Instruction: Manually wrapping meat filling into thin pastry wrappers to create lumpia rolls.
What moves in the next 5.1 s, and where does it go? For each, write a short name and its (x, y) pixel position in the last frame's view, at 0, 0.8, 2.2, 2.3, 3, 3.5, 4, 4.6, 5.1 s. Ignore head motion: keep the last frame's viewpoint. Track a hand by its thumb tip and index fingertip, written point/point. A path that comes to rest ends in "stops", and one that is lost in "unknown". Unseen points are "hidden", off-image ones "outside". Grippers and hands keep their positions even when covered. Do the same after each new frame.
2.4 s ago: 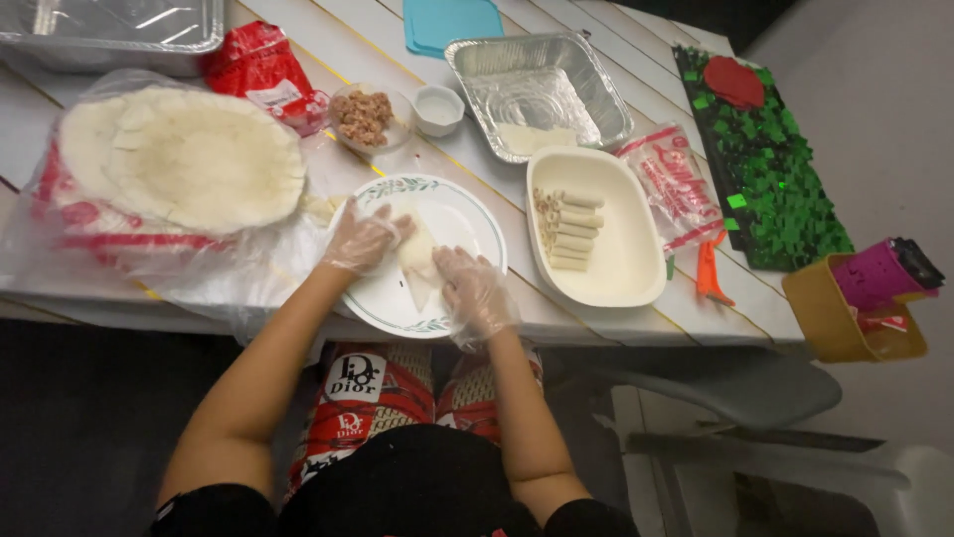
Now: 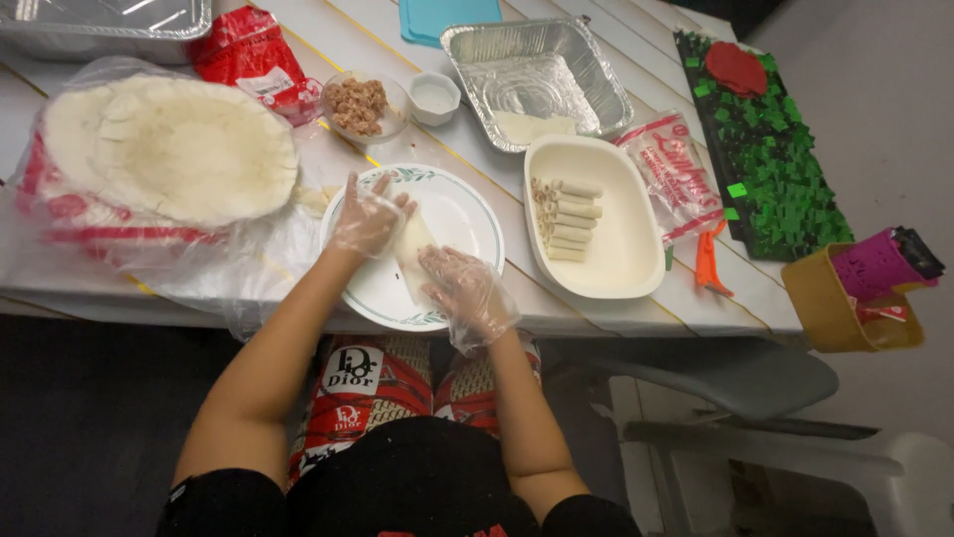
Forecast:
left hand: (392, 223)/(413, 208) (366, 184)/(379, 169) (387, 207)/(373, 205) (345, 199)/(352, 209) (411, 200)/(393, 189) (405, 185)/(392, 183) (395, 178)/(389, 165) (386, 205)/(406, 195) (381, 210)/(398, 194)

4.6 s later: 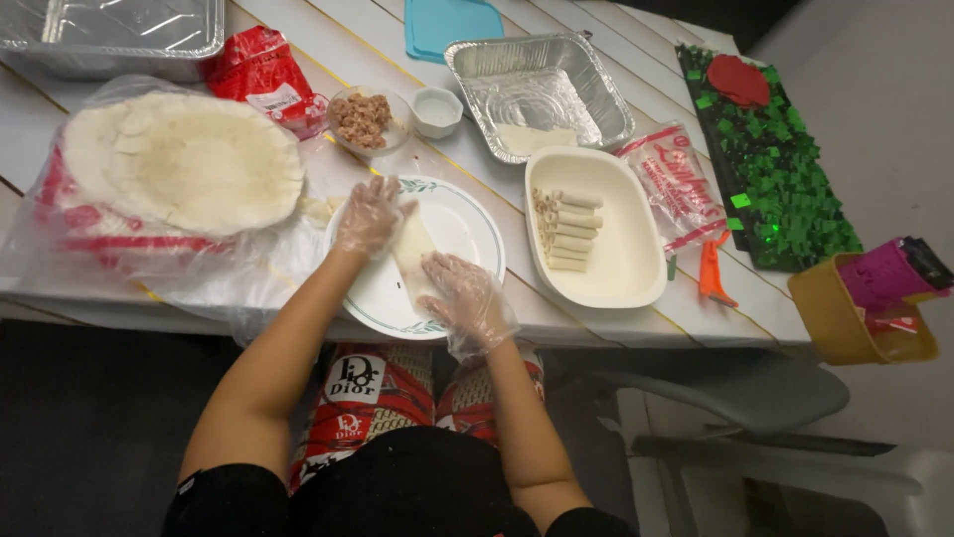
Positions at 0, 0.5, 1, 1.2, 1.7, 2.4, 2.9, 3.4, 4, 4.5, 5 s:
thin pale lumpia wrapper with meat filling: (413, 257) (412, 251) (410, 245) (412, 247) (406, 242) (406, 236) (408, 238) (408, 239) (408, 239) (404, 234) (415, 251)
left hand: (390, 214)/(409, 205) (384, 218)/(402, 203) (410, 270)/(413, 269) (409, 306)/(413, 303) (411, 264)/(409, 263) (413, 262)/(400, 275) (409, 260)/(400, 274) (404, 252)/(398, 243) (418, 274)/(413, 267) (422, 271)/(407, 256) (409, 282)/(402, 277)
right hand: (424, 302)/(423, 262) (422, 298)/(424, 260) (445, 284)/(437, 273) (442, 282)/(440, 276) (435, 280)/(429, 266) (431, 254)/(428, 240) (427, 245)/(432, 221) (424, 248)/(432, 231) (434, 252)/(438, 244) (421, 273)/(418, 259) (422, 292)/(419, 284)

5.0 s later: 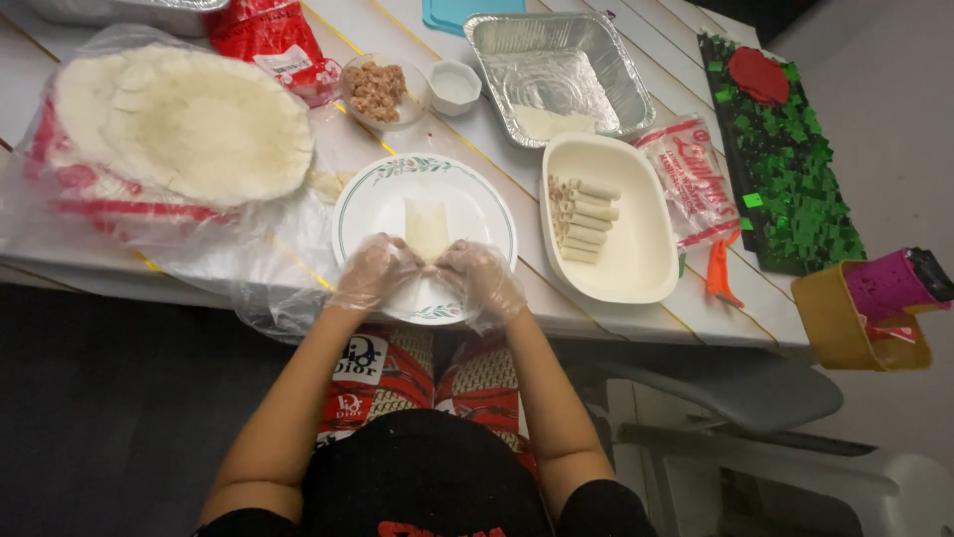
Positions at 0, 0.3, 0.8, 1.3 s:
left hand: (418, 266)/(410, 260) (418, 261)/(409, 259) (415, 257)/(410, 255) (411, 245)/(406, 253)

